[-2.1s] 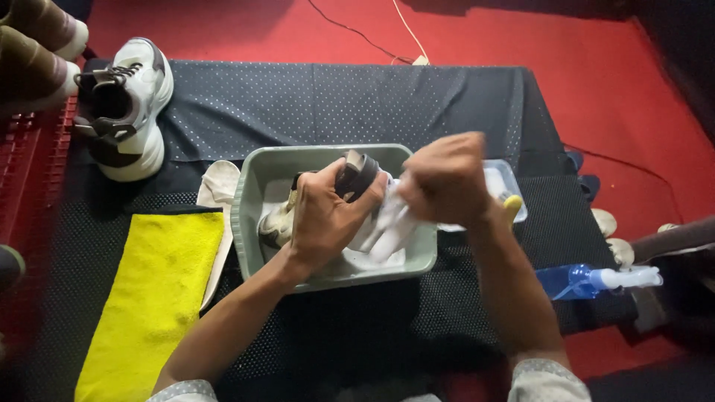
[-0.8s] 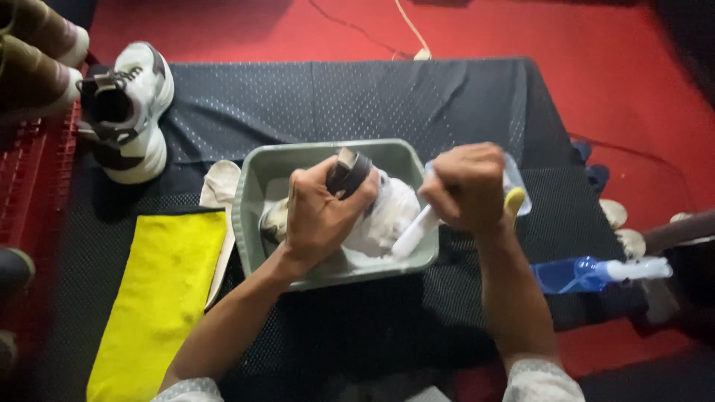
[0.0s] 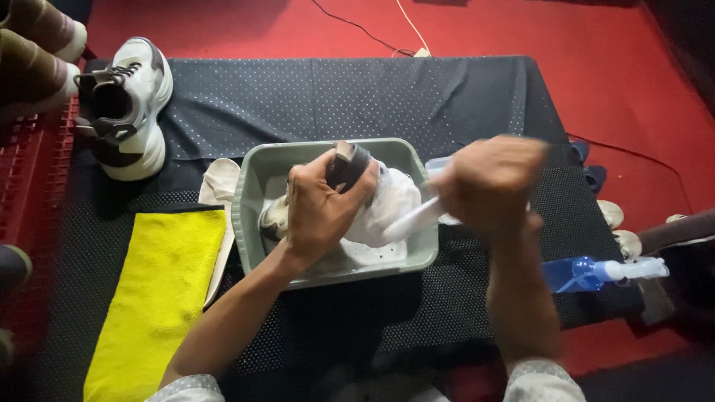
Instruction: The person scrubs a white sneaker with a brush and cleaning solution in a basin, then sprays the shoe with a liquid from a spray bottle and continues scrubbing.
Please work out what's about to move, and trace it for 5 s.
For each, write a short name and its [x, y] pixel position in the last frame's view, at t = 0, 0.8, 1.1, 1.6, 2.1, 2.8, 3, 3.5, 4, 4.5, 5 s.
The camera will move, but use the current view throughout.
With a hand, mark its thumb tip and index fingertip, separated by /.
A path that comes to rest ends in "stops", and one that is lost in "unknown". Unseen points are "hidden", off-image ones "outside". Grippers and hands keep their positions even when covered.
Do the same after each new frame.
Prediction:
white scrubbing brush: [418, 218] [404, 230] [394, 234] [386, 235] [429, 211] [423, 197] [406, 220] [359, 248] [419, 205] [376, 234] [378, 231]
right hand: [437, 163]/[464, 186] [421, 182]/[458, 207] [407, 182]/[437, 204] [399, 188]/[431, 211] [457, 159]/[482, 187] [443, 141]/[473, 176] [410, 169]/[450, 185] [366, 209]/[399, 231] [442, 164]/[484, 196] [388, 188]/[418, 215] [446, 158]/[482, 192]

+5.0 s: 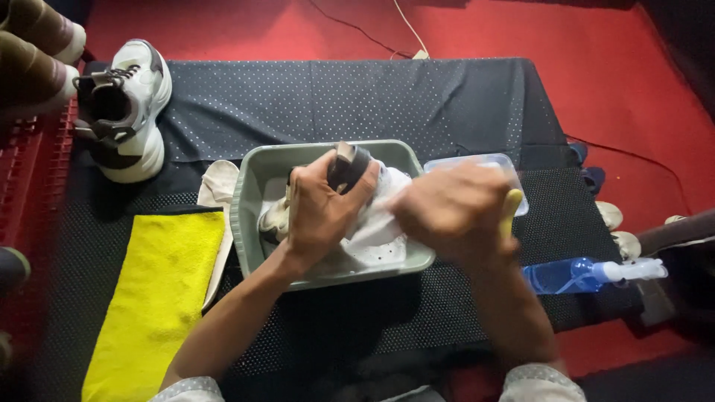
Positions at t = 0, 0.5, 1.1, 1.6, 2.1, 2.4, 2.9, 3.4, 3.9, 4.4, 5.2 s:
soapy white and dark sneaker: [370, 203] [368, 204] [366, 202] [366, 200] [358, 195] [355, 190] [362, 181] [363, 183] [362, 189] [366, 193] [366, 195]
white scrubbing brush: [378, 232] [432, 194] [420, 210] [379, 251] [411, 225] [402, 223] [367, 224] [381, 215] [395, 206] [372, 232] [400, 211]
left hand: [375, 161]/[356, 194] [374, 159]/[357, 194] [370, 155]/[355, 191] [372, 158]/[356, 193] [358, 146]/[347, 182] [359, 141]/[350, 169] [362, 142]/[345, 157] [370, 147]/[354, 156] [371, 147]/[356, 154] [381, 162]/[368, 160] [380, 158]/[366, 165]
right hand: [446, 159]/[481, 193] [465, 145]/[492, 182] [432, 168]/[470, 186] [391, 206]/[421, 232] [433, 192]/[464, 215] [421, 183]/[451, 213] [370, 191]/[401, 218] [368, 182]/[384, 218] [417, 165]/[446, 196] [371, 193]/[402, 210] [412, 153]/[437, 180]

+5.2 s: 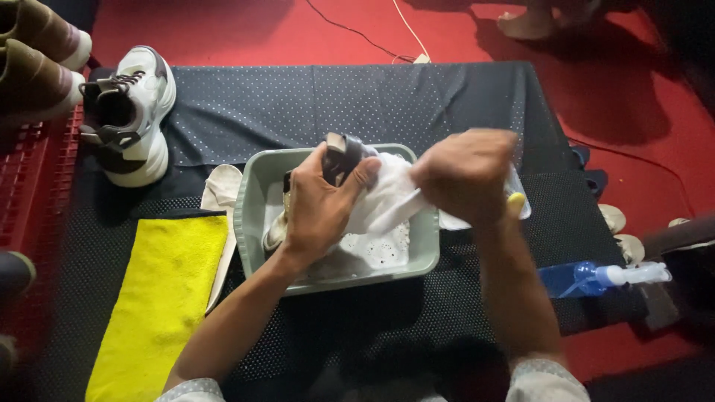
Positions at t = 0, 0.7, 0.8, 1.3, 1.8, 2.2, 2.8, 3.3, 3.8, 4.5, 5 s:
white scrubbing brush: [400, 212] [369, 240] [413, 201] [376, 235] [417, 198] [382, 232] [388, 230] [397, 218] [425, 188] [384, 223] [429, 181]
left hand: [380, 160]/[367, 167] [385, 165]/[366, 170] [377, 157]/[364, 168] [387, 168]/[373, 174] [388, 161]/[370, 172] [385, 163]/[370, 176] [387, 169]/[375, 176] [389, 165]/[373, 172] [384, 161]/[369, 172] [379, 152]/[367, 165] [369, 147]/[358, 161]
right hand: [412, 155]/[437, 181] [363, 193]/[403, 209] [418, 145]/[452, 171] [385, 180]/[415, 208] [432, 139]/[457, 173] [390, 177]/[421, 205] [389, 181]/[425, 199] [411, 161]/[437, 187] [440, 131]/[482, 165] [399, 164]/[433, 195] [464, 120]/[485, 173]

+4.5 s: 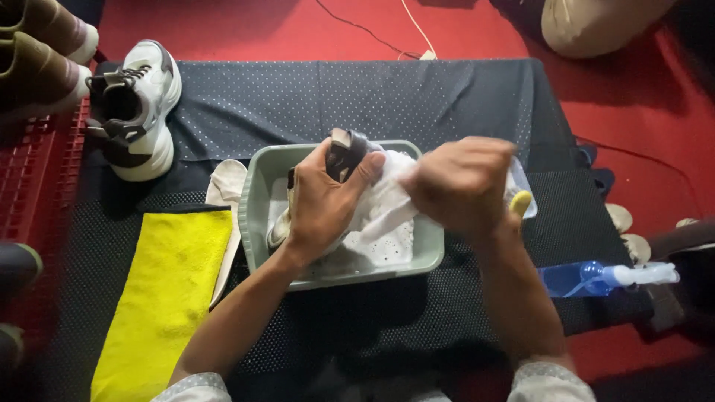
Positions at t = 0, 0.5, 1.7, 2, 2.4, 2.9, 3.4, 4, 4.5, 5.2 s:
soapy white and dark sneaker: [365, 193] [361, 191] [357, 200] [359, 207] [351, 189] [352, 186] [358, 188] [361, 191] [352, 186] [345, 185]
white scrubbing brush: [388, 223] [434, 181] [463, 226] [471, 225] [469, 218] [461, 213] [507, 191] [449, 185] [427, 203] [409, 208]
left hand: [384, 152]/[371, 164] [373, 146]/[362, 161] [368, 171]/[355, 179] [372, 182]/[375, 170] [355, 160]/[352, 145] [364, 156]/[348, 177] [364, 161]/[346, 180] [367, 160]/[360, 159] [370, 144]/[355, 168] [358, 143]/[346, 169]
right hand: [404, 164]/[439, 195] [471, 120]/[492, 173] [462, 238]/[470, 219] [470, 240]/[477, 221] [465, 224]/[470, 214] [467, 214]/[468, 221] [521, 227]/[523, 200] [476, 204]/[459, 174] [428, 213]/[442, 211] [418, 221]/[445, 232]

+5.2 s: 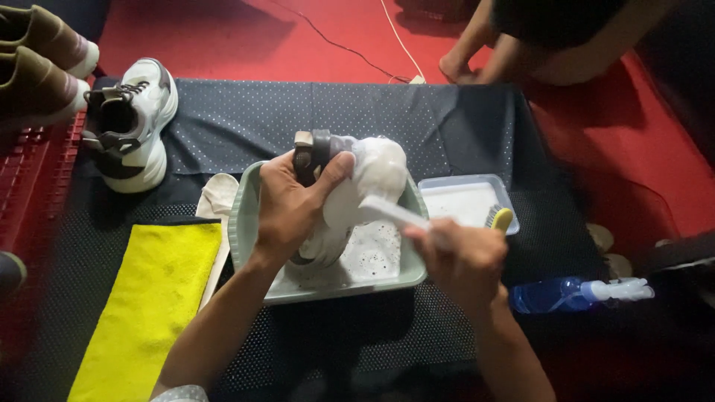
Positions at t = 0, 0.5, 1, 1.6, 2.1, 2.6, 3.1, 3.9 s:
soapy white and dark sneaker: [342, 193] [339, 190] [339, 186] [338, 188] [334, 189] [344, 198] [363, 216] [327, 187]
white scrubbing brush: [402, 218] [405, 209] [389, 218] [390, 233] [404, 220] [416, 226] [433, 192] [379, 237]
left hand: [355, 154]/[343, 179] [348, 145]/[335, 171] [350, 139]/[337, 166] [342, 142]/[333, 167] [340, 134]/[332, 161] [355, 157]/[340, 182] [378, 189]/[358, 212] [315, 123]/[317, 150]
right hand: [410, 230]/[436, 241] [410, 213]/[434, 229] [386, 224]/[420, 236] [388, 238]/[424, 250] [405, 229]/[442, 240] [418, 227]/[457, 247] [448, 191]/[469, 239] [393, 248]/[394, 250]

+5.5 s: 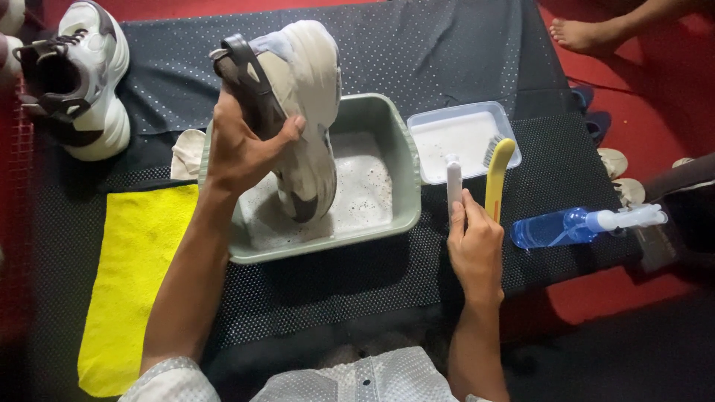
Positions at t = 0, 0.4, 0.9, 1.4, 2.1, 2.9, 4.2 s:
soapy white and dark sneaker: [295, 117] [288, 113] stops
blue spray bottle: [566, 227] [566, 227] [565, 232] [414, 293] [354, 283] [362, 289] [367, 284]
left hand: [307, 108]/[278, 91] [299, 125]/[274, 115] [286, 125]/[245, 132] [284, 117]/[246, 121] [287, 117]/[250, 93] [286, 114]/[250, 99] [238, 91]/[255, 87]
right hand: [458, 202]/[462, 189] [572, 253]/[583, 248] [551, 216]/[619, 219] [434, 283]/[409, 244] [327, 293]/[337, 243] [337, 300]/[343, 254] [337, 306]/[346, 245]

